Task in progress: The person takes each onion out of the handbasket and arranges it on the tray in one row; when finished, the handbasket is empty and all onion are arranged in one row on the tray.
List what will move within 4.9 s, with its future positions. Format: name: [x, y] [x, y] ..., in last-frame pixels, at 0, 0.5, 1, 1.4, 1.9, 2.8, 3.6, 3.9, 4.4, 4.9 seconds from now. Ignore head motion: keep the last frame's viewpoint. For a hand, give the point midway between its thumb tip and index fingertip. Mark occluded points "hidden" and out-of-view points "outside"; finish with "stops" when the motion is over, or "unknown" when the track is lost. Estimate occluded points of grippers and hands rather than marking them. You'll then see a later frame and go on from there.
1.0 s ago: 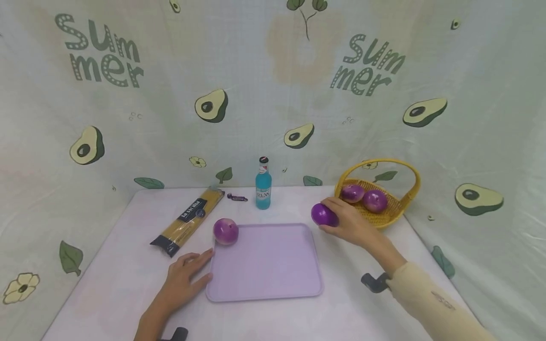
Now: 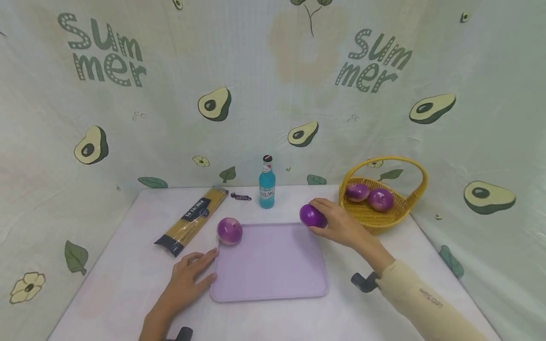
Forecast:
dark purple onion: [311, 215] [304, 217] [297, 218] [293, 218] [289, 219] [278, 220] [269, 223] [264, 224] [259, 226] [256, 228]
right hand: [311, 218] [303, 219] [297, 221] [292, 222] [288, 222] [276, 224] [267, 226] [262, 228] [257, 230] [254, 231]

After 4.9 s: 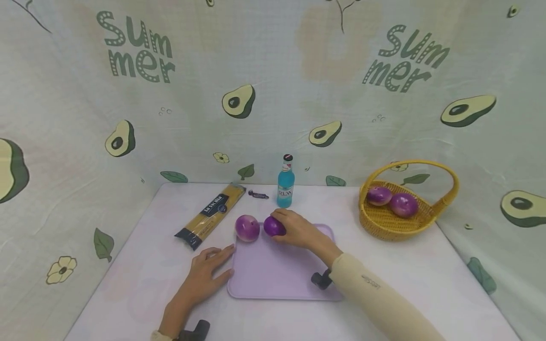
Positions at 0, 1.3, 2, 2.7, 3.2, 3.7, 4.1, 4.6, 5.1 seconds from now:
right hand: [273, 229] [271, 231] [298, 224] [333, 219] [349, 217] [364, 211] [373, 208] [379, 205] [383, 200]

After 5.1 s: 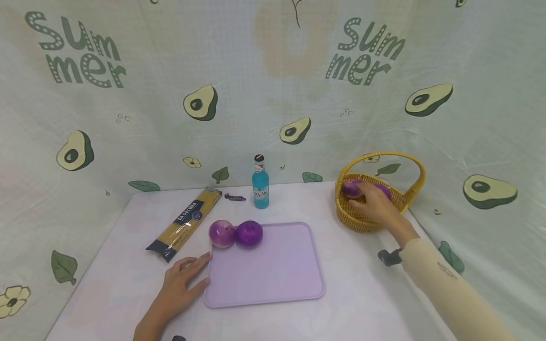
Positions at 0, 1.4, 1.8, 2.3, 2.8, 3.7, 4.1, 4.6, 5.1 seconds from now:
purple onion with pale patch: [353, 189] [353, 187] [352, 187] [351, 187] [352, 188] [357, 195] [358, 197] [356, 200] [353, 203]
right hand: [356, 194] [359, 186] [357, 186] [356, 187] [357, 188] [362, 196] [364, 199] [363, 203] [360, 206]

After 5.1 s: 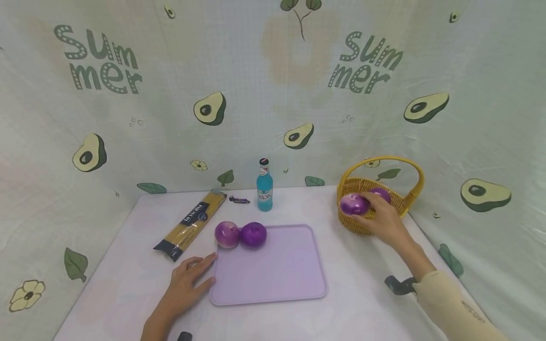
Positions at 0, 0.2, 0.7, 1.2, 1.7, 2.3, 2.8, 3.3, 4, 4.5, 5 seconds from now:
purple onion with pale patch: [354, 205] [351, 205] [341, 208] [331, 210] [323, 213] [317, 217] [309, 219] [299, 221] [291, 224] [285, 226] [280, 230]
right hand: [361, 207] [358, 208] [347, 211] [337, 212] [329, 215] [322, 219] [314, 222] [304, 224] unknown

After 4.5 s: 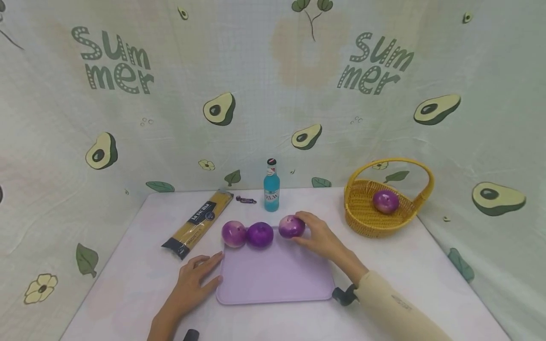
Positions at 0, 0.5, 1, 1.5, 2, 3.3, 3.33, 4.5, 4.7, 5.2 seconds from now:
right hand: [295, 229] [290, 234] [289, 234] [289, 232] [301, 225] [352, 205] [353, 204] [377, 195] [380, 195] [384, 194]

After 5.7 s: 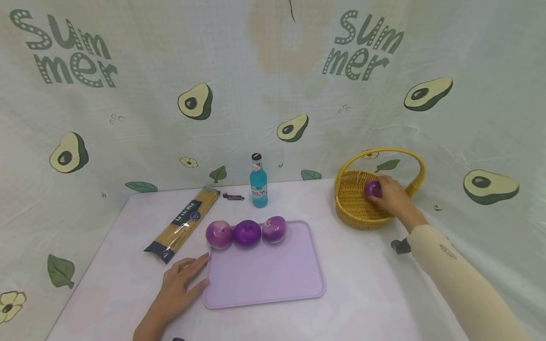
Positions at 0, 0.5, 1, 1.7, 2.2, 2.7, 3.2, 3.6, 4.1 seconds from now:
glossy purple onion: [374, 190] [373, 191] [373, 191] [370, 194] [370, 196] [367, 198] stops
right hand: [379, 188] [378, 187] [379, 189] [376, 192] [376, 194] [374, 196] stops

